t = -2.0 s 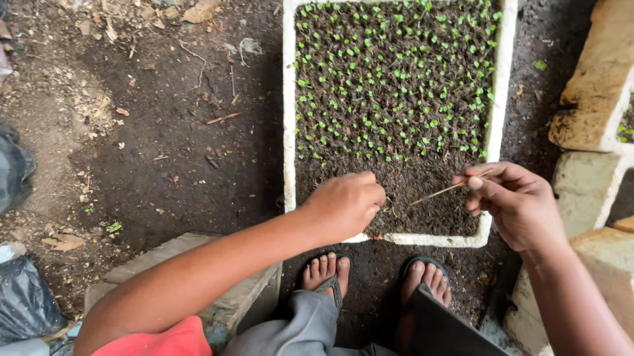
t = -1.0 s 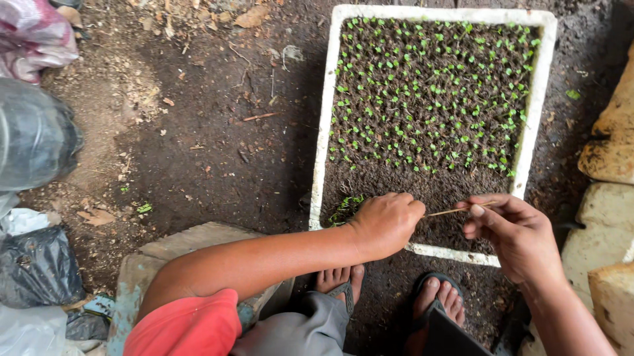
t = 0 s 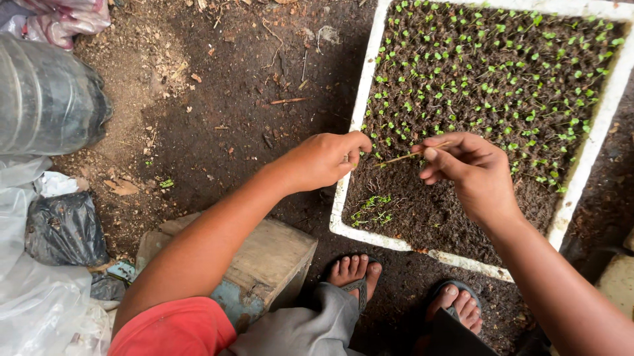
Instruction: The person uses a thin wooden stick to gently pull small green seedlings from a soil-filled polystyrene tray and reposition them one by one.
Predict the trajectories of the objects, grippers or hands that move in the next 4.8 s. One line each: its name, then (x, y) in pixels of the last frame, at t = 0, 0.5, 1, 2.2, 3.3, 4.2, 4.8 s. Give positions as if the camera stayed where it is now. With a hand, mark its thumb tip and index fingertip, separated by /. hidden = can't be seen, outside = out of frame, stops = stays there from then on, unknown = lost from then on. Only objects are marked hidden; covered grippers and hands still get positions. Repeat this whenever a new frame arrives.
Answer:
thin wooden stick: (413, 154) (389, 153) (388, 155) (421, 201) (412, 158) (408, 156) (424, 161)
small green seedling: hidden hidden hidden hidden (366, 145) (381, 160) (381, 165)
left hand: (349, 163)/(366, 152) (353, 155)/(363, 152) (354, 155)/(364, 154) (371, 202)/(368, 189) (358, 153)/(350, 155) (368, 161)/(360, 165) (377, 154)/(359, 154)
right hand: (430, 153)/(426, 143) (400, 153)/(399, 147) (396, 156)/(394, 150) (441, 208)/(436, 198) (425, 160)/(422, 152) (415, 156)/(412, 152) (439, 164)/(439, 158)

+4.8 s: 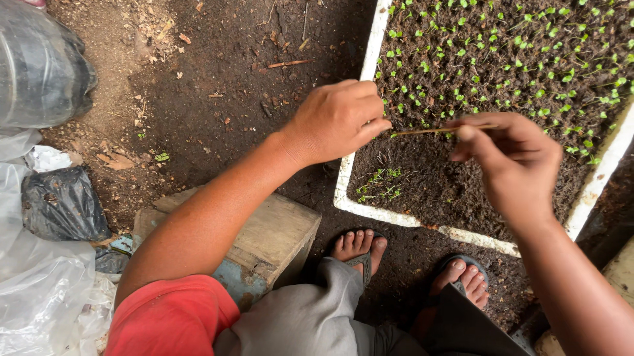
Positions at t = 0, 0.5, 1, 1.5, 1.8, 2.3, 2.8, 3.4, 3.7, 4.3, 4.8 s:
thin wooden stick: (443, 130) (510, 181) (507, 208) (470, 215) (471, 213) (473, 213) (471, 217) (471, 207) (495, 157) (459, 110) (465, 109)
small green seedling: (393, 135) (450, 200) (439, 213) (428, 227) (432, 224) hidden hidden hidden hidden (365, 129) hidden
left hand: (388, 123)/(368, 122) (410, 184)/(408, 185) (410, 155)/(408, 157) (412, 204)/(401, 207) (416, 227)/(408, 228) (418, 218)/(410, 220) (416, 220)/(409, 222) (417, 207)/(416, 209) (400, 128)/(398, 137) (360, 121)/(361, 127) (407, 126)/(402, 129)
right hand: (460, 133)/(461, 126) (529, 177)/(527, 168) (521, 205)/(511, 195) (484, 219)/(470, 208) (488, 219)/(476, 206) (486, 220)/(475, 204) (484, 227)/(472, 209) (495, 214)/(486, 199) (530, 161)/(523, 145) (476, 102)/(473, 95) (472, 106)/(466, 102)

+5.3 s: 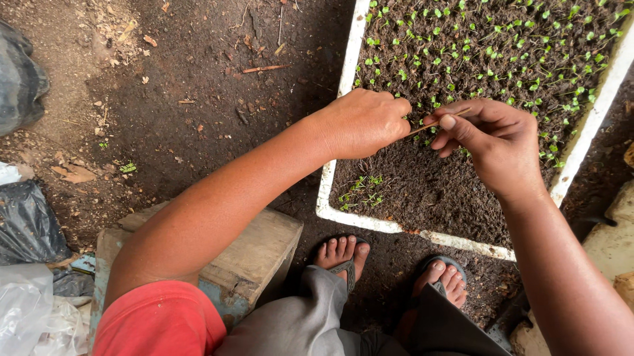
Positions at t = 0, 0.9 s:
left hand: (387, 132)/(389, 132) (383, 109)/(380, 114)

